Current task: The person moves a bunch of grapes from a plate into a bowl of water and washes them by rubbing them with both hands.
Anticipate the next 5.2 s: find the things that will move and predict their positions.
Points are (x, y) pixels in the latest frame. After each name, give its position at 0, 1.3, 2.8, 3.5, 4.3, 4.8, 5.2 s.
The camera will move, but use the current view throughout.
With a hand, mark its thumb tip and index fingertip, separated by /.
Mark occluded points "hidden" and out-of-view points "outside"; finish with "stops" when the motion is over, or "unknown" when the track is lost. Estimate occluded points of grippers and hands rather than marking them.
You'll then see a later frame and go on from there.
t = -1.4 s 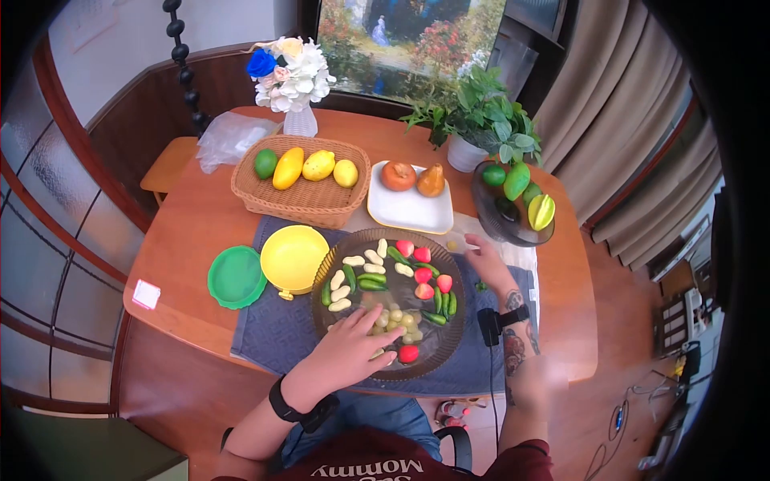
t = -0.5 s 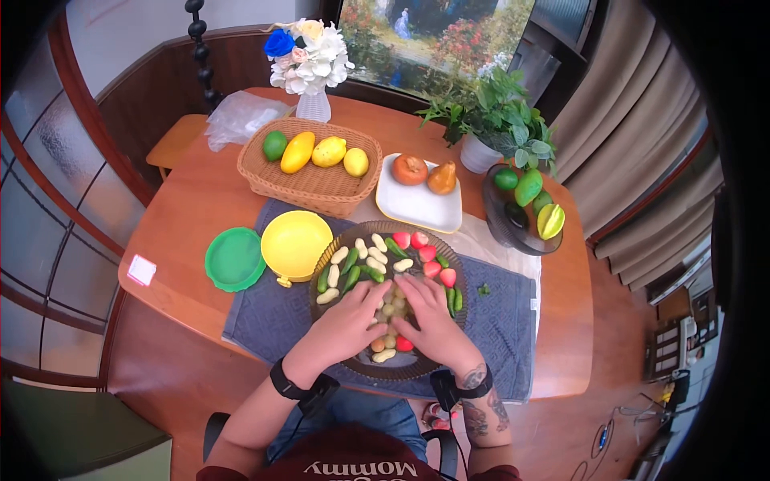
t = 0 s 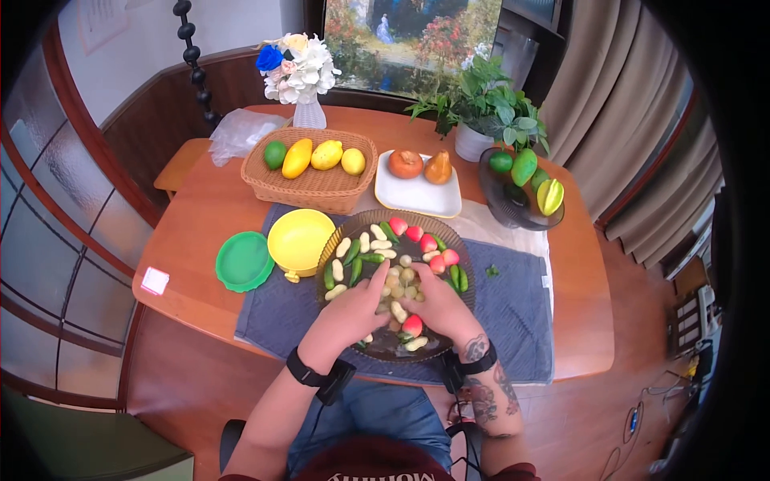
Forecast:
bunch of green grapes: (399, 291) (397, 293) (392, 280) (391, 294) (407, 296) (390, 292) (379, 279)
left hand: (384, 320)/(384, 263) (390, 326)/(395, 262) (389, 298)/(374, 262) (382, 292)/(385, 261) (395, 307)/(379, 295) (383, 282)/(371, 275) (363, 267)/(354, 263)
right hand: (400, 301)/(416, 262) (393, 304)/(411, 269) (409, 293)/(415, 255) (397, 327)/(394, 274) (420, 275)/(426, 240) (429, 276)/(450, 227) (419, 283)/(434, 227)

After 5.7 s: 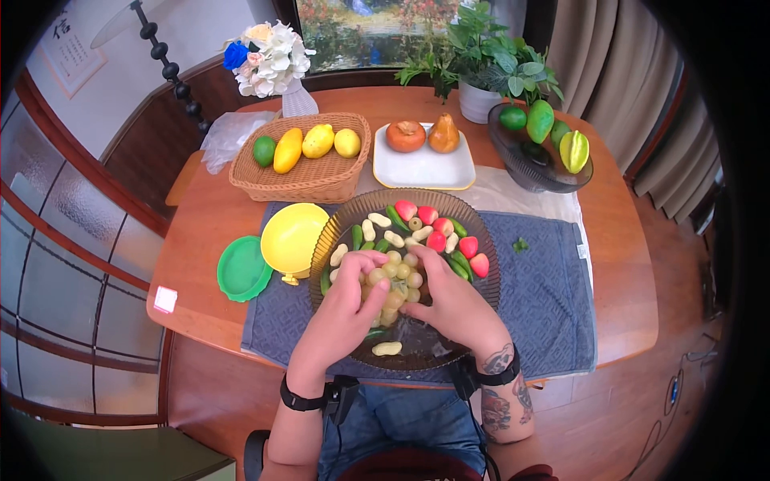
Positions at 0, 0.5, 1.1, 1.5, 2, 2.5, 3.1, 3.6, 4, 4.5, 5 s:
bunch of green grapes: (392, 283) (395, 299) (403, 288) (431, 274) (406, 287) (392, 280) (400, 311) (403, 301) (417, 275) (403, 278) (397, 279)
left hand: (385, 283)/(375, 271) (392, 292)/(387, 276) (410, 317)/(385, 264) (404, 324)/(391, 294) (400, 310)/(386, 283) (383, 284)/(375, 248) (389, 291)/(389, 264) (396, 288)/(384, 271) (409, 297)/(388, 250) (415, 317)/(373, 238) (396, 302)/(379, 293)
right hand: (402, 310)/(413, 250) (403, 326)/(395, 271) (419, 276)/(421, 260) (457, 243)/(463, 228) (425, 283)/(410, 254) (411, 304)/(421, 279) (389, 343)/(395, 280) (404, 317)/(410, 281) (418, 273)/(433, 254) (432, 262)/(423, 243) (429, 296)/(409, 254)

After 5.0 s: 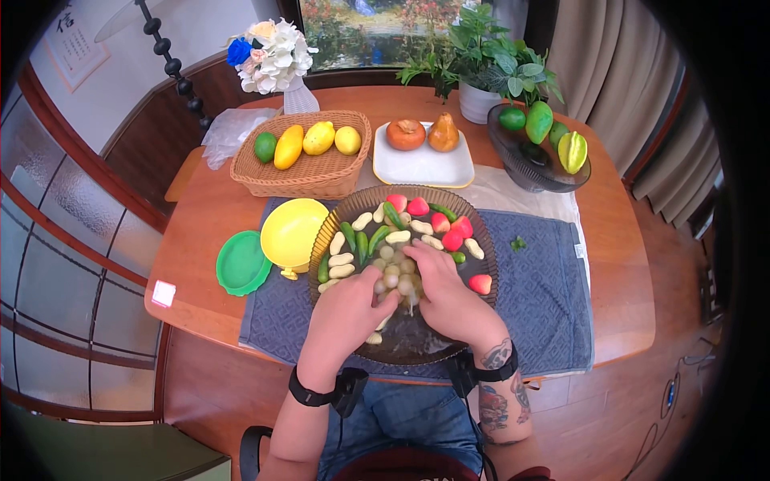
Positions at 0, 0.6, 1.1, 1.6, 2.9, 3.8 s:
bunch of green grapes: (396, 274) (397, 282) (394, 287) (396, 295) (401, 282) (409, 273)
left hand: (394, 297)/(378, 287) (404, 291)/(390, 261) (383, 277)/(383, 262) (383, 284)/(383, 275) (362, 263)/(377, 244) (369, 267)/(379, 245)
right hand: (427, 292)/(408, 249) (407, 273)/(418, 276) (401, 291)/(405, 275) (402, 322)/(397, 263) (397, 308)/(407, 252) (414, 276)/(422, 247)

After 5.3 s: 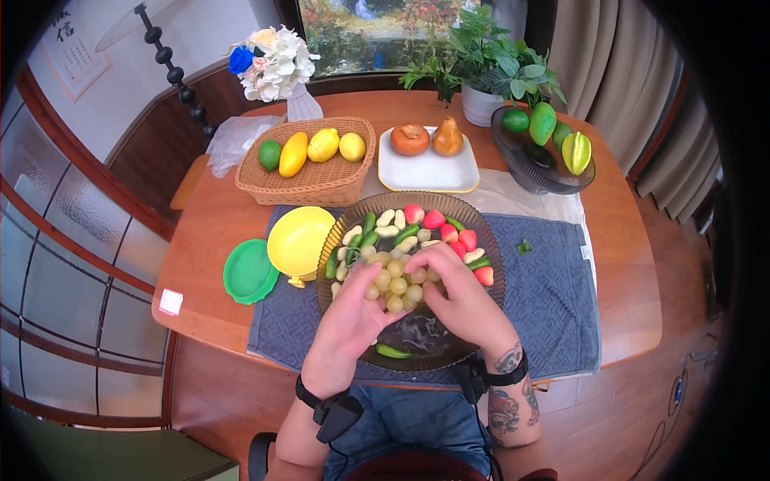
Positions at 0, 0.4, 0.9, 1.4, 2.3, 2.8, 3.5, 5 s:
bunch of green grapes: (396, 283) (385, 277) (388, 279) (405, 290) (409, 277) (419, 288) (447, 273) (400, 293)
left hand: (375, 263)/(391, 251) (347, 253)/(384, 248) (345, 256)/(365, 239) (384, 282)/(383, 254) (364, 268)/(378, 245) (379, 277)/(395, 252) (400, 275)/(425, 267) (378, 273)/(393, 257)
right hand: (430, 287)/(414, 264) (420, 276)/(415, 257) (412, 309)/(419, 263) (417, 314)/(430, 264) (415, 294)/(416, 247) (408, 306)/(421, 263) (487, 256)/(496, 239) (410, 310)/(414, 268)

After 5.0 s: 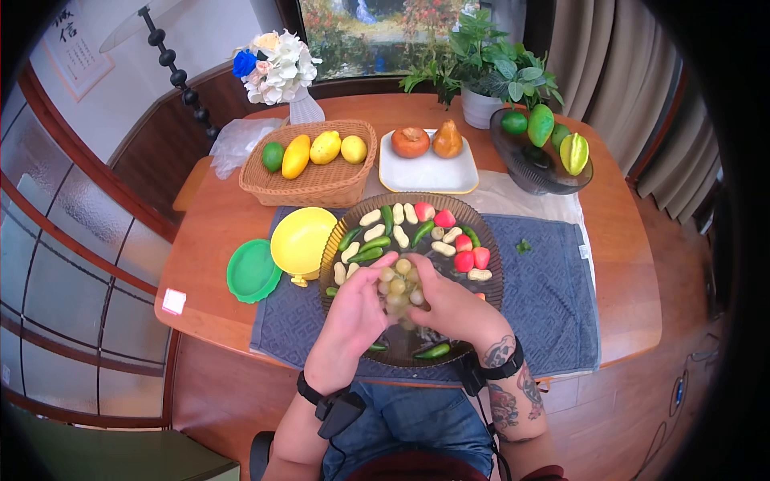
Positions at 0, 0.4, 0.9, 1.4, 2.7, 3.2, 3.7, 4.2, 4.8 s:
bunch of green grapes: (401, 290) (401, 291) (397, 287) (400, 279) (397, 296) (411, 265) (399, 277) stops
single green grape: (438, 233) (438, 233) (438, 233) (438, 233) (438, 233) (438, 233) (438, 233) (436, 246) (433, 260)
left hand: (379, 270)/(394, 255) (369, 264)/(397, 256) (373, 261)/(395, 252) (367, 269)/(367, 242) (371, 271)/(376, 253) (375, 262)/(399, 254) (383, 268)/(402, 255) (381, 277)/(383, 249) (393, 276)/(386, 245)
right hand: (411, 307)/(414, 266) (419, 290)/(407, 256) (414, 279)/(411, 258) (405, 307)/(420, 257) (410, 315)/(408, 273) (425, 267)/(429, 223) (453, 250)/(442, 233) (434, 277)/(420, 256) (422, 267)/(419, 255)

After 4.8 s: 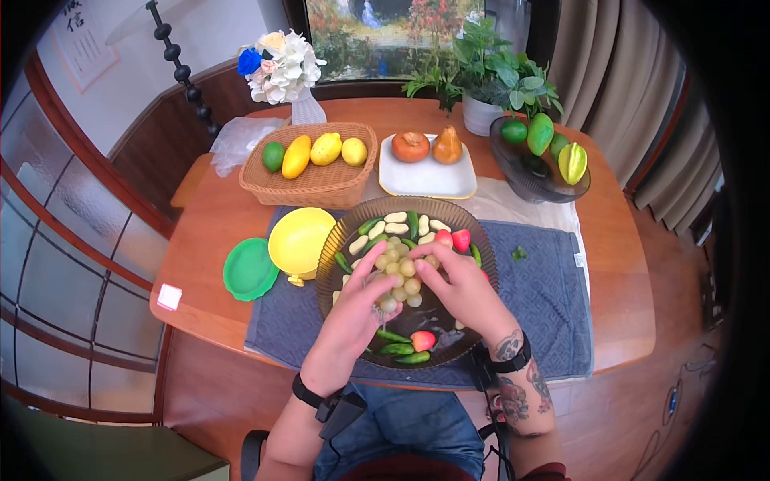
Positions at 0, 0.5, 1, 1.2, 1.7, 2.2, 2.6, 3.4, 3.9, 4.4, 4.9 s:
bunch of green grapes: (396, 275) (387, 287) (376, 281) (373, 285) (380, 274) (400, 268) (413, 288) (411, 287) (415, 277) stops
single green grape: (431, 262) (429, 261) (428, 260) (431, 256) (438, 260) (452, 254) (451, 252) (445, 252) (443, 259) (443, 241) (429, 237)
left hand: (390, 278)/(384, 248) (361, 269)/(385, 254) (355, 268)/(372, 251) (351, 269)/(366, 254) (349, 260)/(374, 249) (347, 256)/(363, 239) (408, 285)/(414, 264) (422, 294)/(419, 261) (407, 286)/(407, 272) stops
right hand: (419, 270)/(416, 258) (422, 264)/(417, 256) (405, 285)/(406, 261) (405, 281)/(407, 263) (406, 288)/(415, 276) (418, 278)/(424, 274) (419, 275)/(421, 280) (419, 269)/(418, 276) (417, 274)/(421, 281) (433, 255)/(427, 246) (430, 245)/(418, 240)

